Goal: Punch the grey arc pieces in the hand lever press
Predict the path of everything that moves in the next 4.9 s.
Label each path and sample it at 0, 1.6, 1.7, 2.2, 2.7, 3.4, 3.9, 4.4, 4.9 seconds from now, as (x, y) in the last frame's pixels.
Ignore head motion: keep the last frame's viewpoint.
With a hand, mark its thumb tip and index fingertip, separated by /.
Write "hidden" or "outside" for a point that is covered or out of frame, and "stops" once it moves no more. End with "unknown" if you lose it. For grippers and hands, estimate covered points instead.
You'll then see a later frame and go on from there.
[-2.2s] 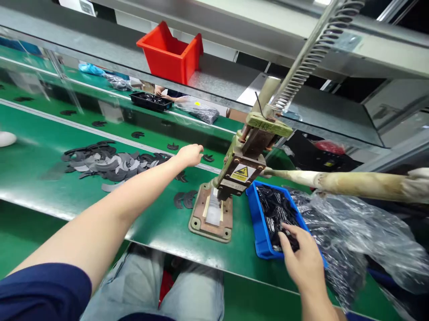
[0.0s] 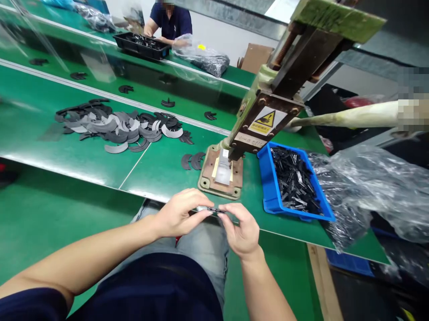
cream press lever handle: (369, 115) hidden (300, 178) stops
small black plastic clip: (213, 210) (225, 160) (224, 162) stops
grey arc piece: (186, 161) (186, 161) (186, 161) (189, 158) (184, 160) (180, 155) (204, 164) (224, 156) (225, 157)
left hand: (208, 214)/(215, 208) (221, 164)/(223, 165) (220, 163)/(222, 163) (192, 165)/(188, 154) (188, 165)/(183, 157) (178, 159)/(185, 154) (204, 167)/(200, 165) (228, 161)/(223, 159) (231, 167)/(227, 162)

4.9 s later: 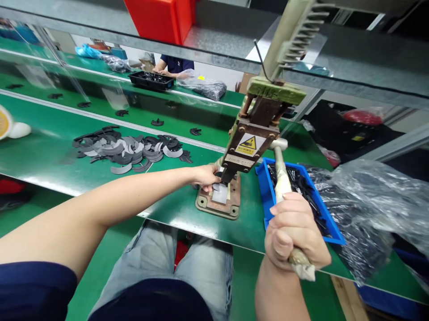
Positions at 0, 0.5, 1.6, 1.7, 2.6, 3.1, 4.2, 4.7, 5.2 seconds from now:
cream press lever handle: (286, 196) (286, 194) (285, 196) (285, 195) (284, 194) (284, 194) (382, 136) stops
small black plastic clip: (222, 182) (222, 182) (222, 182) (222, 182) (222, 182) (222, 182) (217, 212) (214, 215) (207, 216)
grey arc piece: (219, 175) (218, 180) (218, 180) (218, 180) (218, 180) (218, 180) (211, 214) (205, 219) (195, 223)
grey arc piece: (172, 153) (177, 151) (195, 180) (200, 180) (213, 174) (213, 175) (191, 205) (194, 214) (194, 213)
left hand: (226, 184)/(223, 179) (178, 153)/(179, 147) (194, 184)/(194, 184) (199, 183)/(195, 183) (219, 178)/(212, 179) (217, 181)/(212, 178) (208, 210)/(198, 210) (206, 206)/(198, 200) (209, 211)/(194, 209)
right hand: (282, 229)/(277, 237) (283, 229)/(277, 237) (283, 229)/(277, 238) (281, 228)/(276, 237) (280, 229)/(277, 237) (281, 227)/(279, 238) (207, 211)/(210, 209) (213, 221)/(212, 214) (212, 223)/(208, 215)

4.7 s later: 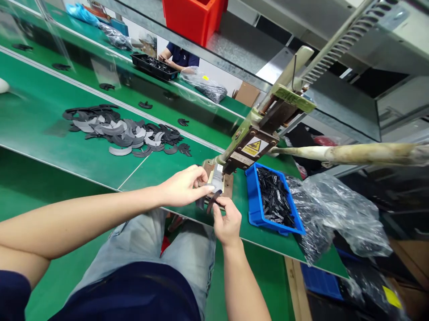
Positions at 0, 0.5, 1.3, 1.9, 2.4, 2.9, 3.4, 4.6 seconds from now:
small black plastic clip: (217, 202) (215, 201) (218, 128) stops
grey arc piece: (212, 202) (208, 204) (217, 130) (220, 131) stops
grey arc piece: (209, 196) (221, 194) (218, 126) (219, 131) stops
small black plastic clip: hidden hidden hidden hidden (270, 203) (285, 196) (217, 205) (223, 173)
left hand: (214, 193)/(205, 188) (216, 197)/(199, 196) (210, 133)/(211, 129) (190, 175)/(193, 167) (192, 180)/(194, 171) (191, 177)/(193, 172) (211, 211)/(216, 205) (215, 175)/(217, 177)
right hand: (215, 207)/(214, 201) (213, 208)/(212, 201) (262, 214)/(263, 207) (271, 203)/(270, 201) (268, 203)/(269, 202) (283, 199)/(280, 196) (220, 207)/(213, 211) (330, 153)/(352, 121)

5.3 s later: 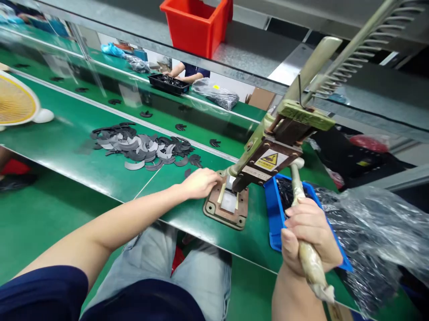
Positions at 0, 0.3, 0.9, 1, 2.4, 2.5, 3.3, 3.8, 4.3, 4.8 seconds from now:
small black plastic clip: (225, 182) (231, 192) stops
grey arc piece: (188, 172) (203, 176) (208, 177) (208, 177) (197, 186) (203, 186) (228, 183) (227, 192) (230, 190) (230, 190)
grey arc piece: (189, 177) (189, 177) (189, 177) (189, 177) (189, 177) (189, 177) (189, 177) (189, 178) (189, 180) (200, 174)
left hand: (215, 181)/(220, 181) (201, 175)/(201, 169) (210, 180)/(208, 174) (209, 178)/(207, 174) (192, 186)/(203, 184) (199, 185)/(205, 183) (234, 191)/(228, 189) (235, 190)/(232, 187) (183, 183)/(189, 175) (201, 181)/(195, 175)
right hand: (280, 225)/(290, 231) (278, 239)/(307, 231) (293, 235)/(290, 243) (294, 236)/(291, 243) (293, 236)/(291, 244) (294, 236)/(292, 244) (298, 236)/(291, 244) (293, 237)/(290, 244) stops

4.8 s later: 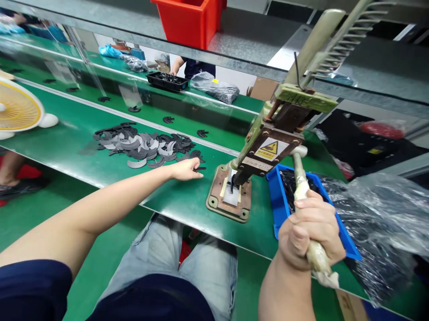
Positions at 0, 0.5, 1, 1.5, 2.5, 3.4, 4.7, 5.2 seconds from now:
cream press lever handle: (305, 202) (304, 201) (303, 202) (382, 155) (394, 153) stops
small black plastic clip: (233, 185) (233, 185) (233, 185) (233, 185) (232, 221) (238, 234) (234, 247) (221, 228)
grey arc piece: (232, 183) (232, 183) (232, 183) (232, 183) (227, 217) (236, 230) (232, 243) (211, 220)
grey arc piece: (200, 169) (225, 173) (226, 176) (223, 177) (206, 219) (212, 232) (206, 238) (197, 222)
left hand: (202, 177)/(197, 170) (228, 179)/(223, 178) (229, 181)/(222, 180) (231, 182)/(223, 181) (225, 212)/(215, 214) (239, 227)/(223, 223) (236, 235)/(222, 231) (225, 218)/(214, 214)
right hand: (295, 224)/(292, 232) (294, 224)/(293, 231) (298, 223)/(295, 232) (392, 171)/(427, 141) (220, 216)/(223, 217) (229, 228)/(232, 227) (230, 236)/(233, 233) (227, 232)/(225, 223)

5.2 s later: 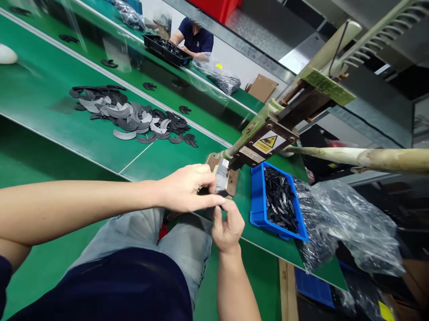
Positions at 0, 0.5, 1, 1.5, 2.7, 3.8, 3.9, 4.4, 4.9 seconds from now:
small black plastic clip: (220, 203) (224, 206) (207, 139) (221, 112) (220, 120) stops
grey arc piece: (209, 196) (215, 200) (203, 143) (218, 115) (220, 122) stops
grey arc piece: (207, 192) (221, 194) (205, 140) (219, 113) (219, 121) stops
small black plastic clip: hidden hidden hidden hidden (293, 204) (216, 207) (215, 208) (215, 210) (216, 172)
left hand: (221, 197)/(210, 193) (224, 199)/(215, 192) (206, 144)/(200, 143) (215, 121)/(215, 118) (194, 174)/(194, 172) (209, 211)/(217, 205) (209, 210)/(215, 206) (214, 208)/(209, 210) (218, 175)/(216, 172)
right hand: (216, 211)/(216, 202) (216, 211)/(216, 202) (247, 207)/(247, 202) (247, 209)/(245, 206) (289, 203)/(296, 202) (218, 214)/(224, 202) (218, 213)/(224, 202) (217, 215)/(220, 203) (300, 197)/(320, 186)

